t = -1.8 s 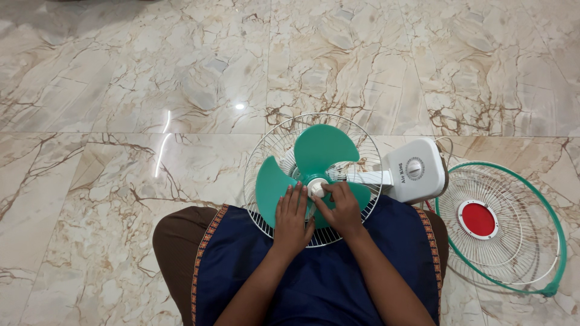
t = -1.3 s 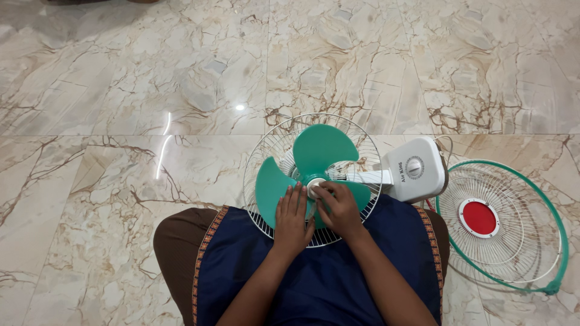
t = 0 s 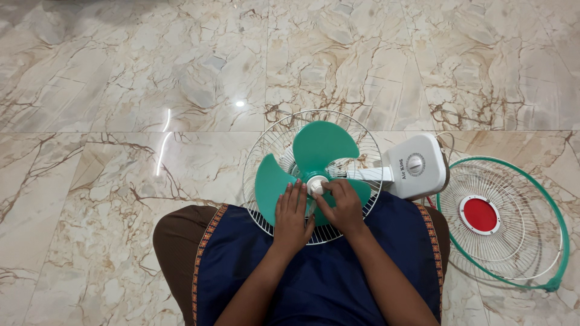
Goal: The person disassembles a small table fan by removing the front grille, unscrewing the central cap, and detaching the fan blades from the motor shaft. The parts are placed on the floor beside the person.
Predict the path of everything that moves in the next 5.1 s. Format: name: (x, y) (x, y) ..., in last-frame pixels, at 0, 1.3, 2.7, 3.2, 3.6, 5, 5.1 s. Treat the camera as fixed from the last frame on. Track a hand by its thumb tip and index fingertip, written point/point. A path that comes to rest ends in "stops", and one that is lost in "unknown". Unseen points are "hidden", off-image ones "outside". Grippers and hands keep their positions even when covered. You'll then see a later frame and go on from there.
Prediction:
white blade cap: (317, 186) (317, 185) (316, 186) (327, 184) (350, 185) hidden hidden
right hand: (316, 195)/(324, 185) (317, 197)/(322, 183) (317, 197)/(315, 185) (325, 193)/(332, 179) (360, 183)/(353, 170) (479, 213)/(502, 231) (477, 208)/(509, 224)

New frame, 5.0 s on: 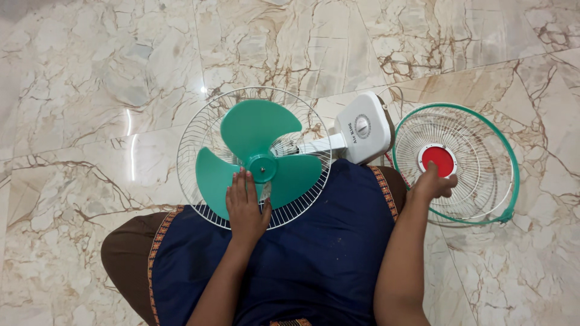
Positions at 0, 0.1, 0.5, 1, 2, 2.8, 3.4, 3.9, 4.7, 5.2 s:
green three-blade fan propeller: (262, 168) (263, 167) (260, 166) (260, 166) (275, 172) (477, 168) (443, 178) stops
white grille lock nut: hidden hidden hidden hidden hidden (259, 162) (259, 162) (259, 167) (252, 167) (248, 166)
left hand: (267, 200)/(247, 172) (267, 200)/(248, 173) (259, 196)/(236, 172) (224, 192)/(195, 182) (228, 207)/(196, 190) (250, 199)/(233, 179) (257, 197)/(240, 177) (263, 191)/(244, 160) (267, 193)/(244, 163) (275, 202)/(240, 167)
right hand: (431, 163)/(455, 176) (427, 159)/(458, 168) (318, 161)/(327, 148) (299, 165)/(300, 156) (322, 166)/(323, 167) (459, 187)/(464, 182) (404, 169)/(426, 158) (254, 182)/(266, 150) (252, 180)/(251, 154) (259, 176)/(242, 156)

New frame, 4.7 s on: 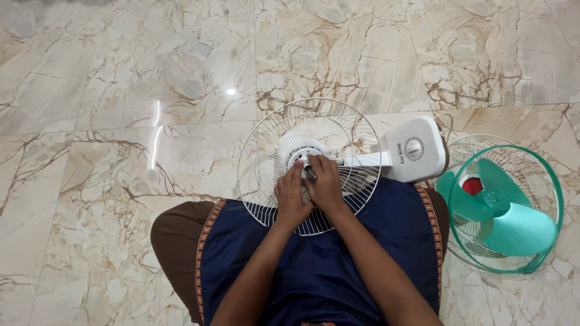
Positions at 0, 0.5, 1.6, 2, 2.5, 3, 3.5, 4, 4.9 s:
left hand: (314, 194)/(299, 162) (321, 204)/(294, 166) (309, 183)/(309, 156) (308, 185)/(297, 162) (301, 180)/(311, 157) (300, 180)/(302, 162) (296, 181)/(295, 163) (296, 183)/(295, 165) (302, 183)/(294, 173)
right hand: (304, 179)/(308, 155) (311, 177)/(299, 156) (306, 180)/(312, 158) (313, 180)/(303, 161) (301, 182)/(315, 159) (308, 184)/(309, 159) (303, 183)/(309, 158) (300, 180)/(311, 157) (305, 181)/(298, 162)

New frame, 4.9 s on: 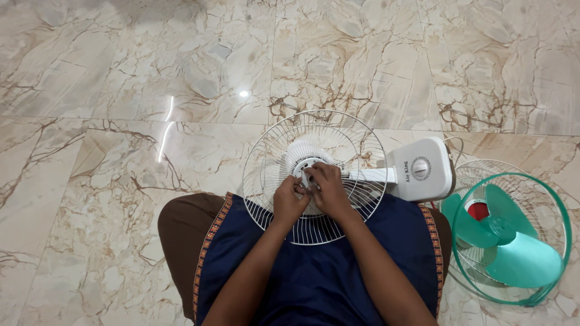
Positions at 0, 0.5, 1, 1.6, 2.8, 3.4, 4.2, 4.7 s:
left hand: (308, 193)/(301, 181) (303, 191)/(300, 170) (305, 191)/(311, 166) (303, 190)/(301, 172) (306, 191)/(313, 165) (311, 192)/(311, 162) (308, 190)/(307, 169) (305, 194)/(302, 172)
right hand: (312, 190)/(306, 171) (306, 190)/(320, 166) (310, 193)/(316, 168) (306, 193)/(314, 167) (315, 192)/(325, 167) (322, 188)/(320, 167) (307, 188)/(314, 166) (307, 192)/(312, 168)

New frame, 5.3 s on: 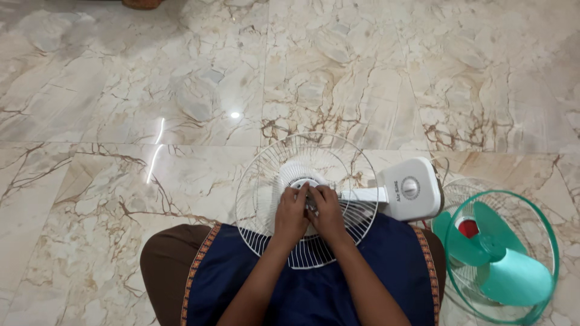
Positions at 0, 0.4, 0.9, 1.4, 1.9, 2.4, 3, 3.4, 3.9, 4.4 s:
white grille lock nut: (307, 199) (304, 199) (308, 195) (308, 195) (310, 195) (311, 197) (312, 207) stops
left hand: (305, 212)/(307, 183) (307, 211)/(298, 191) (309, 225)/(296, 192) (330, 265)/(325, 252) (334, 262)/(326, 249) (338, 272)/(333, 256) (354, 279)/(351, 272) (328, 239)/(316, 209) (316, 230)/(307, 194) (296, 225)/(302, 191)
right hand: (308, 211)/(310, 186) (312, 209)/(304, 186) (302, 205)/(315, 182) (301, 206)/(310, 185) (303, 206)/(311, 186) (303, 207)/(313, 187) (306, 220)/(313, 193) (313, 222)/(318, 195) (318, 223)/(310, 198) (304, 220)/(315, 198)

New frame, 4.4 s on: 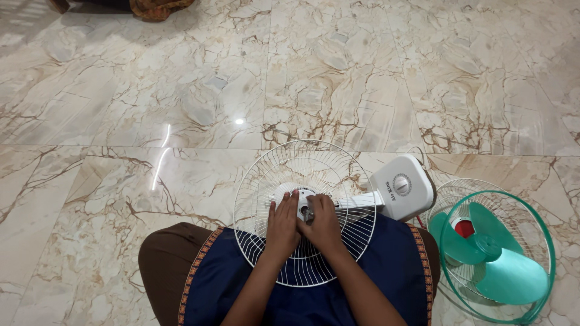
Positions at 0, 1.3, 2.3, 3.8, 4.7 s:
white table fan body with rear grille: (337, 202) (338, 203) (338, 202) (327, 211) (336, 213)
left hand: (290, 226)/(295, 192) (301, 234)/(300, 194) (306, 231)/(299, 192) (250, 225)/(250, 197) (284, 221)/(277, 197)
right hand: (297, 220)/(308, 198) (310, 224)/(302, 203) (308, 223)/(303, 198) (294, 222)/(306, 203) (302, 226)/(310, 206)

